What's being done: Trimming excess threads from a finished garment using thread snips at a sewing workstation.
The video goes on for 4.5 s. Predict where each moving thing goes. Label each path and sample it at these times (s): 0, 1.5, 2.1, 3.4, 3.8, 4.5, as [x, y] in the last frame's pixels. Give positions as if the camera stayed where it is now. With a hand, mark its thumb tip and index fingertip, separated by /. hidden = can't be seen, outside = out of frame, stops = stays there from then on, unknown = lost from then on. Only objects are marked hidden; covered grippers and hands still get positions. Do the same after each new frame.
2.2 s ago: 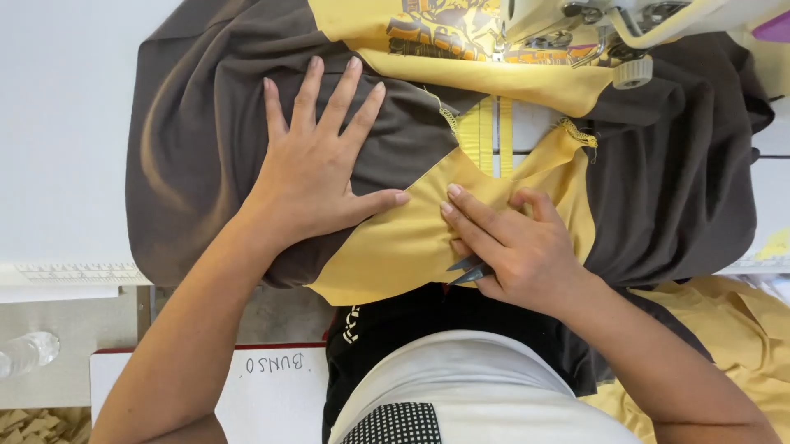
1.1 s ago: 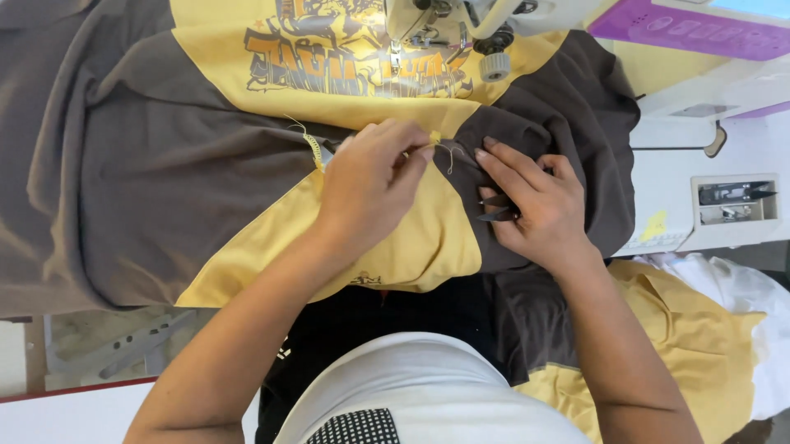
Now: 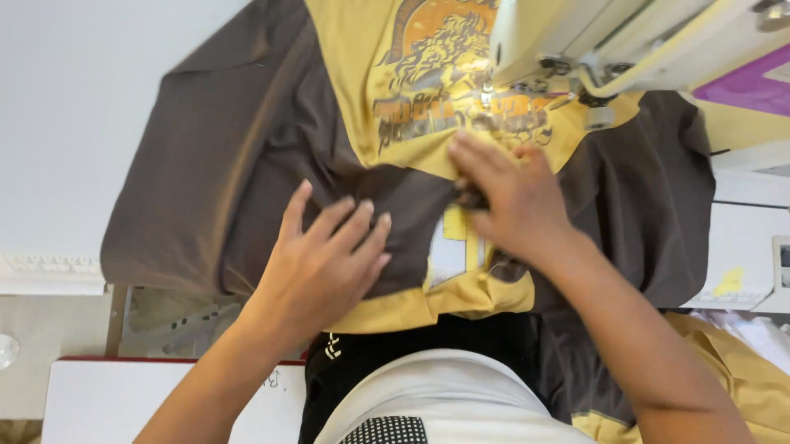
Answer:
yellow and brown printed shirt: [407, 160] [400, 165] [362, 144] [396, 160] [392, 151] [418, 172]
thread snips: [468, 195] [594, 172] [605, 184] [607, 333] [613, 323] [524, 290]
left hand: [385, 252]/[386, 221] [372, 185]/[365, 123] unknown
right hand: [481, 210]/[450, 145] [590, 168]/[586, 134] [591, 181]/[606, 134] [615, 300]/[598, 269] [621, 304]/[601, 260] [525, 260]/[510, 222]

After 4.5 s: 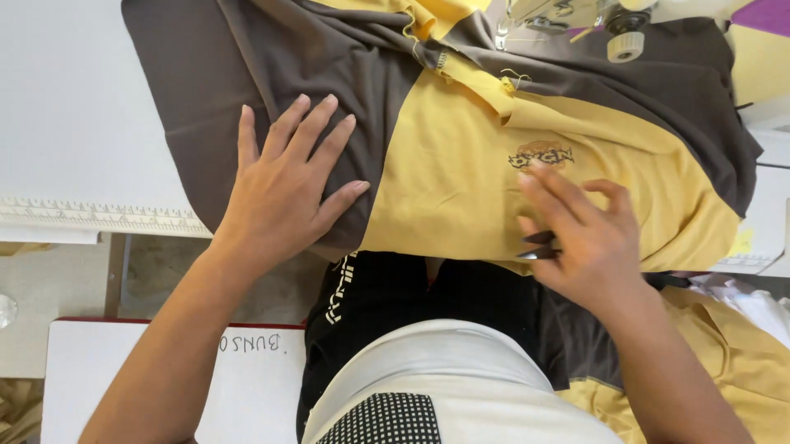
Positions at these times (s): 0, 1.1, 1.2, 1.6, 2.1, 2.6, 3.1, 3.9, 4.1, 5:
yellow and brown printed shirt: [432, 123] [431, 152] [431, 152] [431, 146] [410, 144] [508, 182] [472, 143] [498, 148] [503, 155] [472, 145]
thread snips: [541, 247] [581, 277] [774, 239] outside stops
left hand: [363, 184]/[347, 121] [393, 222]/[393, 171] [395, 225]/[391, 177] [451, 297]/[449, 284] [286, 266]/[271, 235] [436, 310]/[457, 326] [204, 132]/[181, 128] [477, 98]/[467, 104] [491, 126]/[467, 122] [465, 116]/[463, 99]
right hand: [541, 218]/[528, 177] [578, 239]/[573, 204] [745, 209]/[761, 184] unknown

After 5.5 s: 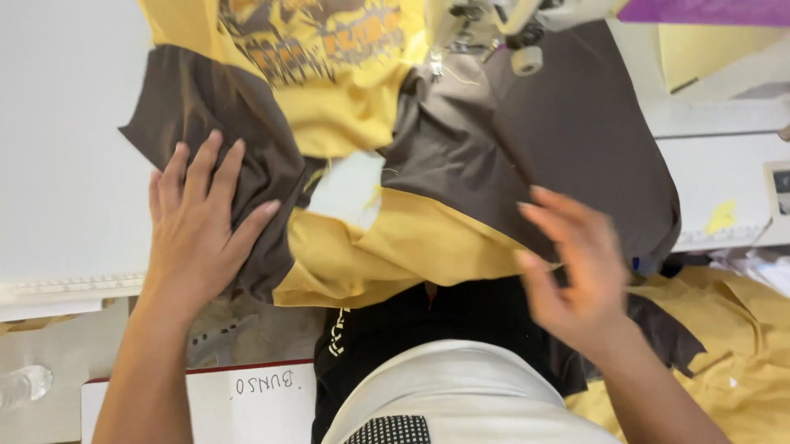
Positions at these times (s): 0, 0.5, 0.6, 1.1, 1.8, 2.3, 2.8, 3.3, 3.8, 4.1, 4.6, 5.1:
yellow and brown printed shirt: [401, 154] [328, 167] [325, 172] [326, 179] [345, 104] [313, 179] [325, 147] [323, 147] [326, 166] [347, 178] [379, 195] [396, 186]
left hand: [268, 202]/[238, 145] [167, 199]/[130, 175] [166, 189]/[130, 174] [206, 231]/[139, 162] [210, 163]/[175, 108] [192, 234]/[173, 211] [235, 200]/[183, 140] [223, 204]/[168, 144] [216, 130]/[158, 75] [217, 92]/[156, 30] [205, 136]/[164, 86] [252, 162]/[207, 99]
right hand: [531, 249]/[534, 209] [496, 288]/[488, 297] [494, 306]/[491, 311] [474, 212]/[472, 141] [526, 175]/[533, 95] [502, 281]/[493, 205] [494, 201]/[497, 129] [482, 198]/[485, 125] [484, 133]/[488, 77] [491, 102]/[523, 64] [562, 106]/[604, 89] [586, 106]/[598, 78]

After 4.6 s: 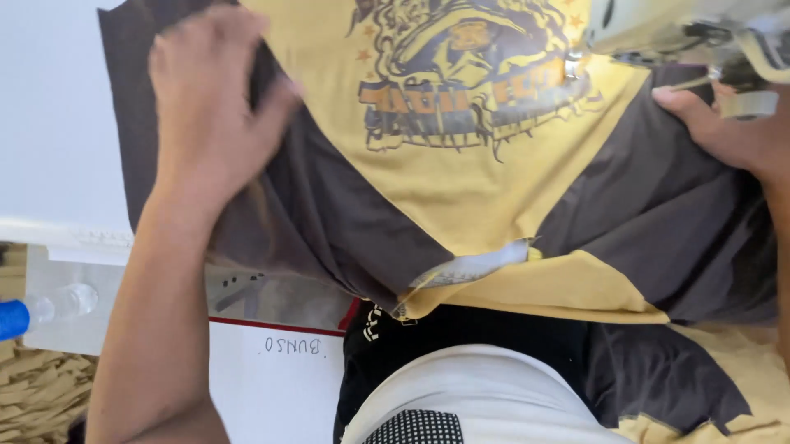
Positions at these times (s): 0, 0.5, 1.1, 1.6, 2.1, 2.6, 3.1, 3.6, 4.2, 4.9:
yellow and brown printed shirt: [444, 166] [460, 158] [428, 132] [378, 115] [435, 130] [447, 116] [464, 77] [479, 71] [461, 75] [401, 95]
left hand: [296, 86]/[263, 26] [342, 121]/[301, 45] [291, 156]/[254, 92] [190, 177]/[150, 147] outside [355, 58]/outside [392, 65]/[372, 16] [525, 113]/[542, 85] [389, 153]/[381, 131] [229, 230]/[201, 205]
right hand: [664, 93]/[716, 78] [690, 96]/[709, 63] [644, 150]/[666, 57] [538, 181]/[551, 83] [610, 39]/[613, 33] [564, 198]/[579, 124] [537, 221]/[543, 139] [542, 227]/[540, 168] [533, 187]/[548, 126] [401, 101]/[416, 22]

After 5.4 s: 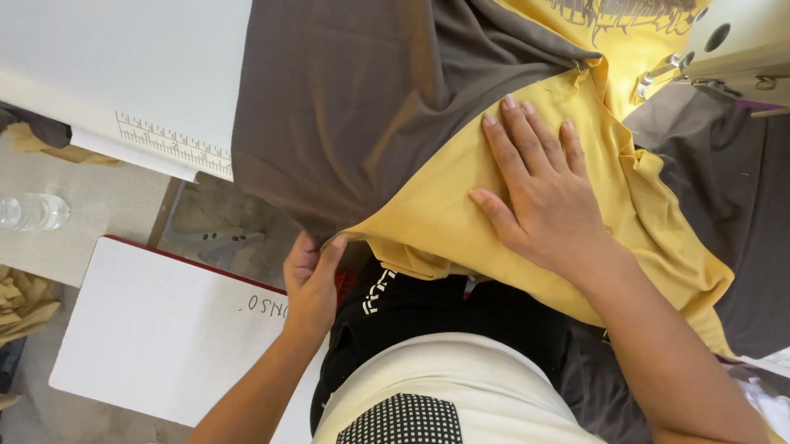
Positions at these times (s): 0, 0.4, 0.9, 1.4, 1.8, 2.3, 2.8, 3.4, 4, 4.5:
yellow and brown printed shirt: [494, 154] [494, 169] [564, 130] [561, 103] [556, 116] [542, 134] [552, 120] [533, 126] [545, 129] [469, 131]
left hand: [340, 239]/[344, 223] [309, 259]/[325, 278] [443, 173]/[401, 94] [551, 121]/[570, 71] [605, 163]/[598, 92] [617, 189]/[609, 100] [586, 225]/[591, 144] [577, 123]/[595, 63] [578, 125]/[597, 70] [597, 360]/[636, 323]
right hand: [475, 193]/[490, 119] [476, 189]/[492, 115] [713, 202]/[734, 156] [654, 208]/[704, 138] [641, 275]/[672, 198] [634, 208]/[663, 138] [630, 253]/[660, 170] [611, 236]/[635, 156] [659, 227]/[698, 167] [697, 313]/[679, 317]

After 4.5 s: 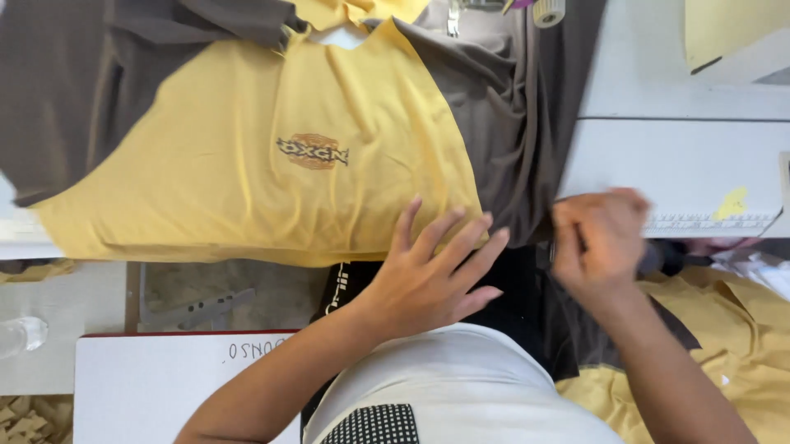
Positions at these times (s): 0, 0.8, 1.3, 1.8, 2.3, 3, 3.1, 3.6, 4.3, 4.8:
yellow and brown printed shirt: [302, 123] [245, 86] [141, 37] outside [311, 155] [431, 174] [426, 172] [411, 172] [273, 173] [260, 157]
left hand: [499, 286]/[504, 237] [379, 211]/[346, 132] [124, 9]/outside unknown
right hand: [568, 208]/[558, 218] [466, 93]/[483, 72] [482, 136]/[482, 104] [118, 13]/outside [743, 58]/outside [572, 97]/[599, 130] [573, 95]/[600, 125] [578, 94]/[615, 131] [364, 308]/[348, 307] [453, 256]/[438, 247]

